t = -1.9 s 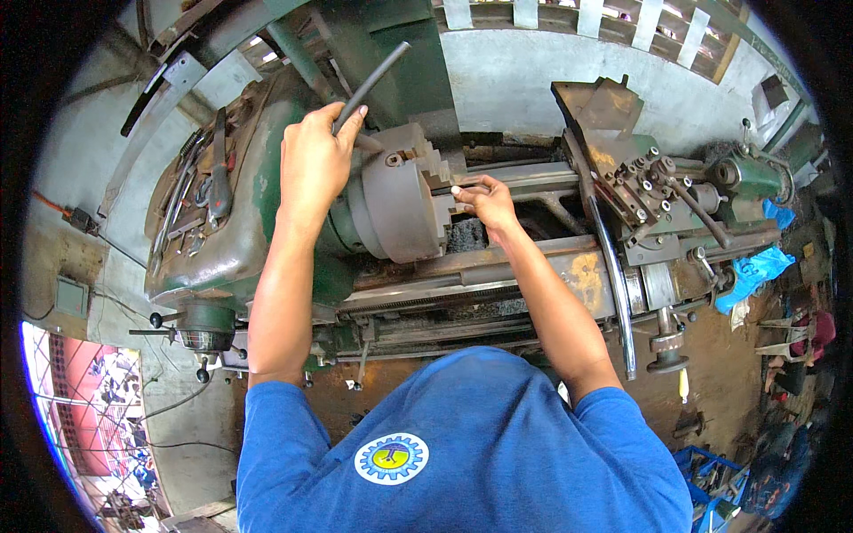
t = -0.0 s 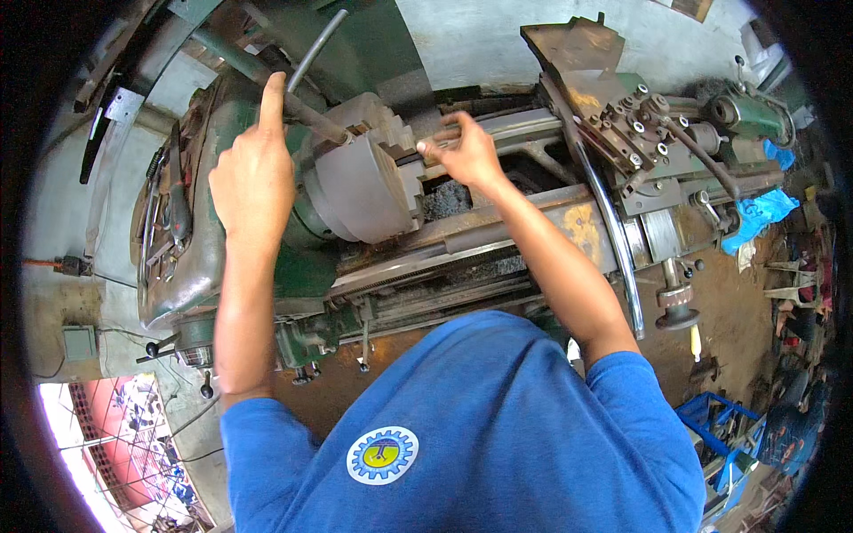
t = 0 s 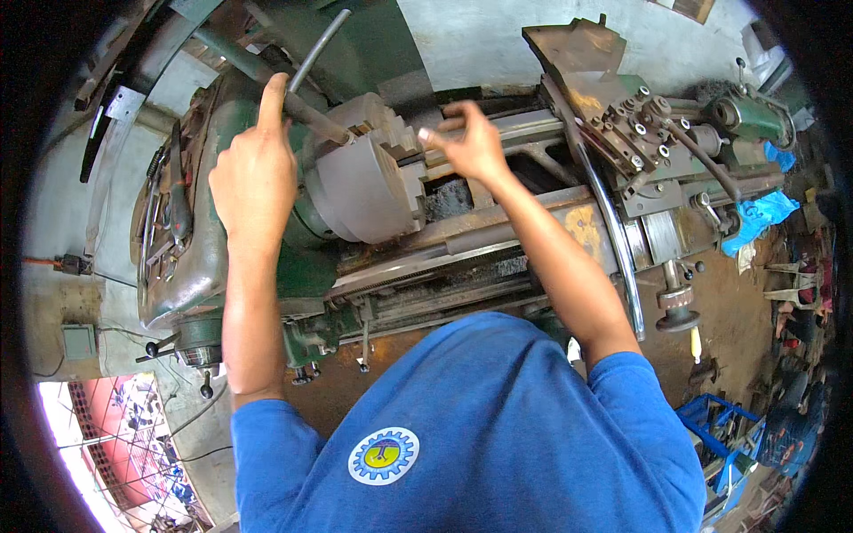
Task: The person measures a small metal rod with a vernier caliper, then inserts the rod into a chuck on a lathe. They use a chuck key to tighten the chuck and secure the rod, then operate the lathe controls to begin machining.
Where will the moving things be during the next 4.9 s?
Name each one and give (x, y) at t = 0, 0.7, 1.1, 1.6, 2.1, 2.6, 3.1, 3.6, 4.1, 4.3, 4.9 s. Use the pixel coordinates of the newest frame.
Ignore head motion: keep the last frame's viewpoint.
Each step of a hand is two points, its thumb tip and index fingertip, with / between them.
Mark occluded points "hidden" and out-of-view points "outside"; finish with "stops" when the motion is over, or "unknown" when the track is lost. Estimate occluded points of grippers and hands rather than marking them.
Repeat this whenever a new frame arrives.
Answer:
T-handle chuck key: (293, 99) (294, 94) (296, 91) (319, 57) (325, 54) (331, 49) (340, 44) (313, 62) (284, 28) (327, 56) (314, 65)
round grey lathe chuck: (364, 173) (364, 173) (364, 173) (364, 173) (364, 173) (364, 173) (364, 173) (364, 173) (369, 162) (383, 174) (360, 172)
left hand: (278, 124)/(279, 79) (212, 136)/(238, 150) (215, 115)/(218, 133) (226, 98)/(230, 109) (251, 71)/(248, 81) (252, 63)/(249, 75) (261, 58)/(257, 70) (245, 102)/(259, 106) (387, 137)/(353, 112) (388, 109)/(363, 94) (394, 154)/(333, 123)
right hand: (426, 125)/(448, 113) (317, 36)/(345, 31) (330, 38)/(368, 31) (336, 21)/(369, 10) (346, 20)/(385, 11) (349, 12)/(395, 9) (364, 16)/(404, 7) (301, 81)/(327, 50) (256, 15)/outside (297, 74)/(323, 44) (305, 85)/(308, 65)

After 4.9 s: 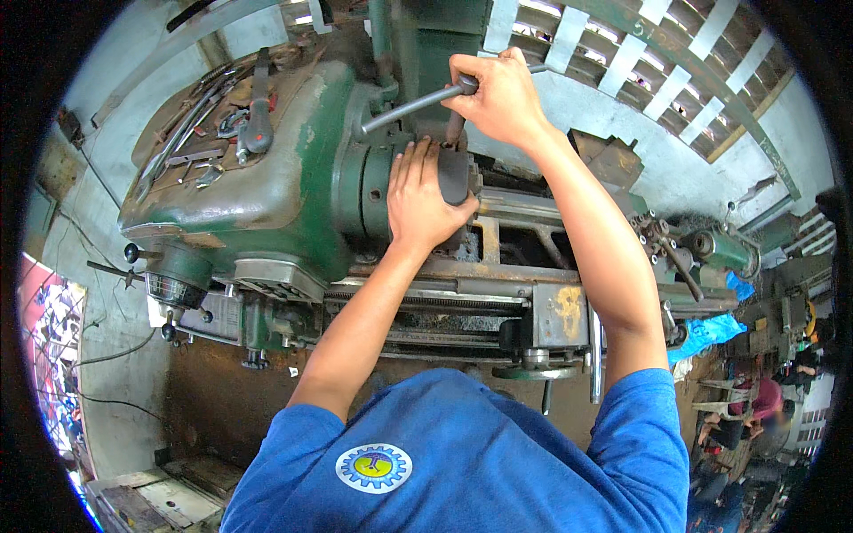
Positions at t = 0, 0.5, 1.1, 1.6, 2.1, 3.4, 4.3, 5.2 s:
T-handle chuck key: (465, 91) (453, 94) (451, 90) (464, 95) (451, 90) (448, 88) (457, 143) (488, 125)
left hand: (466, 192)/(434, 142) (464, 192)/(435, 144) (465, 184)/(432, 139) (479, 150)/(446, 99) (488, 104)/(476, 87) (395, 42)/(398, 59) (507, 82)/(484, 75) (445, 111)/(428, 115)
right hand: (448, 101)/(461, 87) (443, 103)/(460, 89) (438, 99)/(442, 85) (429, 88)/(447, 67) (420, 67)/(441, 71) (483, 87)/(504, 113) (412, 209)/(443, 209) (466, 145)/(498, 133)

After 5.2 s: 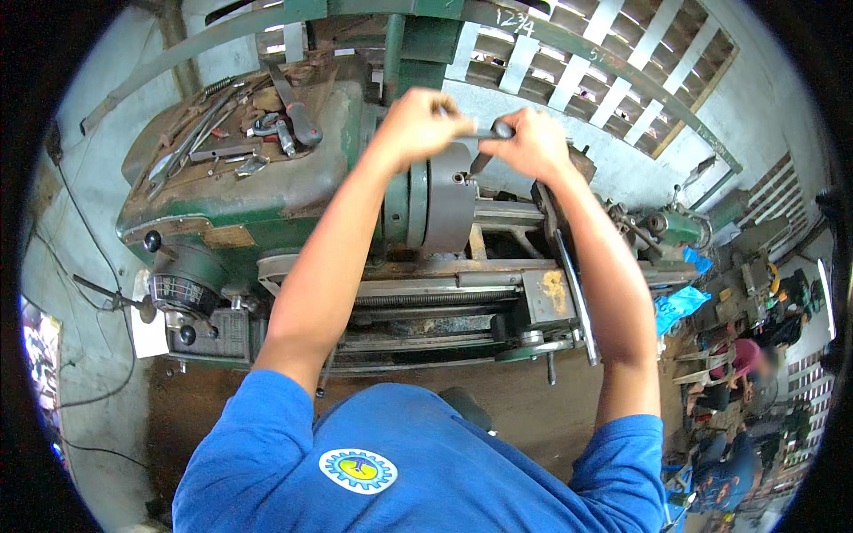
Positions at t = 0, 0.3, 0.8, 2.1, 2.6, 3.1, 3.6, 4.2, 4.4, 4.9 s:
T-handle chuck key: (497, 133) (475, 155) (469, 168) (458, 101) (453, 97) (453, 108) (459, 100) (459, 115) (479, 132) (487, 137)
left hand: (469, 122)/(451, 126) (447, 164)/(428, 174) (429, 165)/(419, 186) (402, 68)/(385, 78) (396, 70)/(382, 74) (397, 61)/(377, 73) (394, 70)/(379, 79) (416, 60)/(396, 72) (432, 75)/(409, 83) (431, 84)/(420, 90)
right hand: (481, 148)/(501, 140) (466, 173)/(473, 156) (458, 174)/(468, 156) (456, 116)/(496, 109) (450, 103)/(491, 97) (451, 103)/(493, 99) (455, 116)/(498, 104) (490, 148)/(509, 138) (500, 171)/(526, 163) (505, 174)/(535, 156)

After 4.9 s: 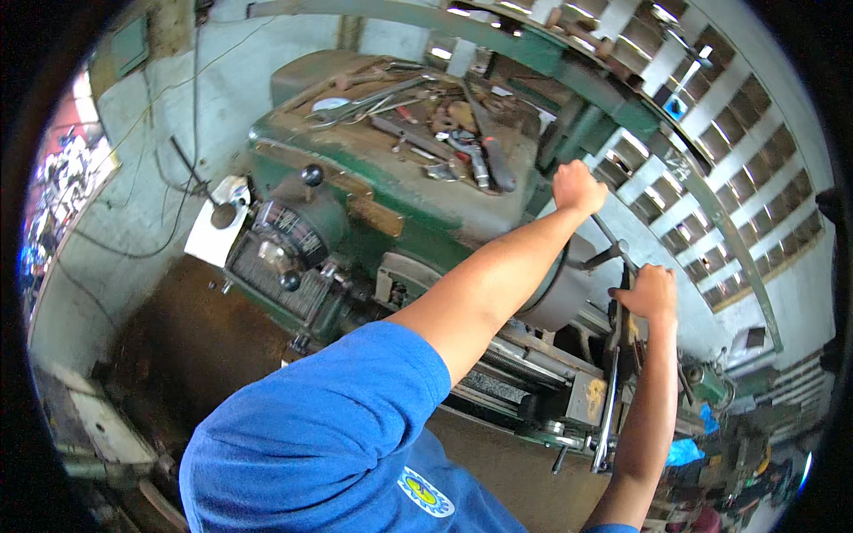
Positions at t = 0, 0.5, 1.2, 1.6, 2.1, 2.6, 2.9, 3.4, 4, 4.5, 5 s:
T-handle chuck key: (616, 251) (608, 240) (599, 215) (598, 221) (604, 226) (607, 228) (608, 227) (609, 224) (610, 218) (602, 206) (600, 207)
shiny steel pipe: (609, 393) (609, 393) (609, 393) (610, 381) (598, 404) (656, 364) (664, 364) (656, 292) (660, 291) (658, 301) (655, 302)
left hand: (594, 182)/(582, 181) (597, 169)/(581, 170) (600, 166)/(583, 155) (602, 174)/(583, 165) (603, 176)/(585, 171) (600, 178)/(588, 173) (598, 178)/(587, 174) (593, 169)/(585, 166) (586, 156)/(575, 151) (579, 145)/(561, 137) (581, 144)/(561, 135)
right hand: (615, 288)/(643, 283) (618, 276)/(631, 278) (630, 289)/(651, 299) (591, 430)/(601, 440) (589, 454)/(586, 474) (653, 431)/(656, 454) (658, 430)/(662, 453) (678, 356)/(688, 365) (684, 361)/(688, 362) (676, 365)/(678, 366) (672, 369)/(676, 371)

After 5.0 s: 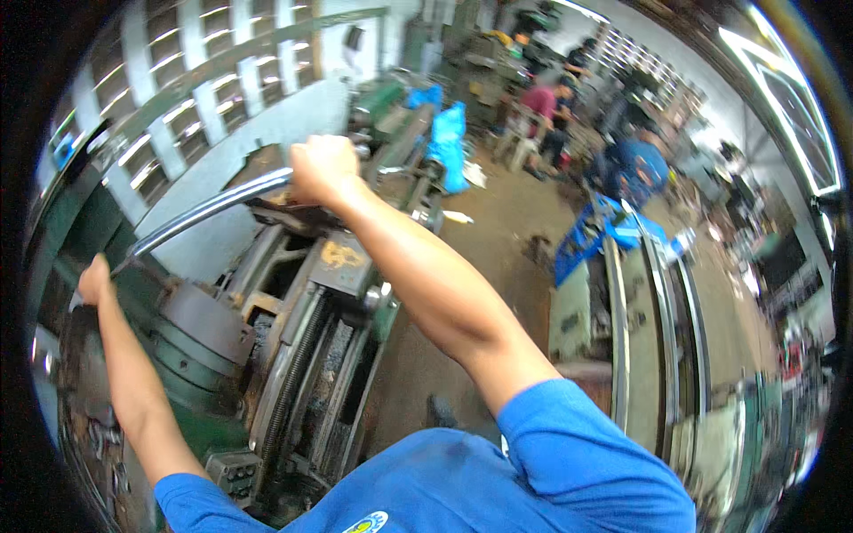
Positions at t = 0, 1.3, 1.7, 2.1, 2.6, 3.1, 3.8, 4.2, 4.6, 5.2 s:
T-handle chuck key: (137, 260) (216, 332) (274, 375) (290, 380) (290, 389) (315, 383) (140, 302) (140, 283) (143, 280) (150, 269)
shiny steel pipe: (229, 199) (469, 266) (397, 265) (377, 290) (374, 287) (378, 300) (374, 266) (368, 259) (293, 194) (276, 165)
round grey lathe chuck: (207, 326) (199, 301) (200, 315) (200, 328) (200, 328) (201, 322) (201, 322) (205, 326) (207, 323) (210, 322)
left hand: (98, 253)/(93, 272) (238, 326)/(214, 324) (291, 384)/(276, 370) (304, 393)/(292, 377) (304, 401)/(290, 383) (332, 400)/(316, 381) (155, 289)/(140, 300) (154, 283)/(136, 276) (151, 279)/(134, 267) (158, 273)/(145, 261)
right hand: (304, 180)/(310, 172) (475, 336)/(477, 324) (444, 306)/(453, 300) (441, 300)/(449, 289) (437, 295)/(446, 284) (437, 294)/(445, 286) (432, 288)/(442, 279) (429, 278)/(438, 269) (374, 178)/(380, 174) (343, 144)/(349, 140)

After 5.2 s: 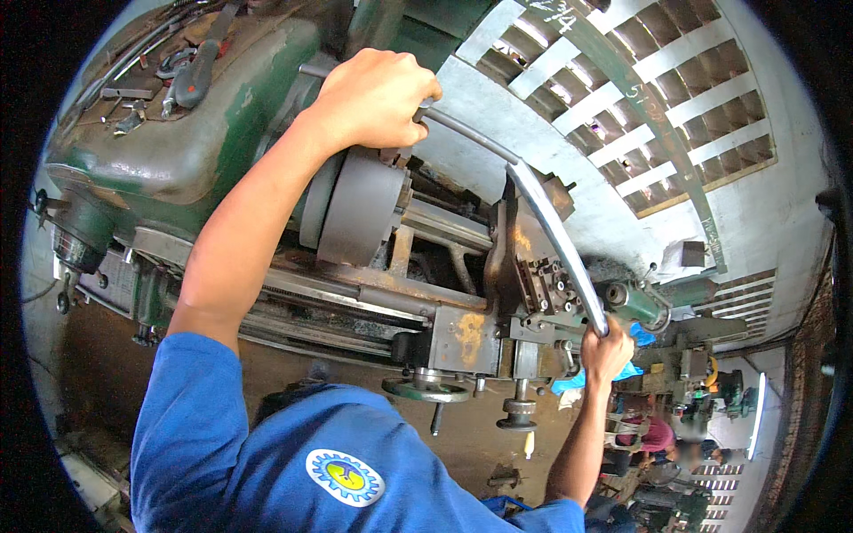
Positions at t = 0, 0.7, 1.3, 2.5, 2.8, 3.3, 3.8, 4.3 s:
T-handle chuck key: (413, 109) (419, 113) (425, 105) (401, 77) (392, 79) (400, 79) (356, 66) (344, 75)
shiny steel pipe: (565, 247) (587, 250) (547, 175) (530, 169) (530, 169) (531, 177) (517, 194) (586, 297)
left hand: (410, 125)/(421, 97) (414, 130)/(423, 107) (445, 92)/(417, 59) (385, 18)/(315, 14) unknown
right hand: (598, 320)/(603, 325) (622, 314)/(629, 317) (592, 236)/(598, 232) (577, 258)/(587, 256) (568, 238)/(583, 232) (558, 243)/(569, 230) (549, 259)/(555, 254) (598, 383)/(601, 385)

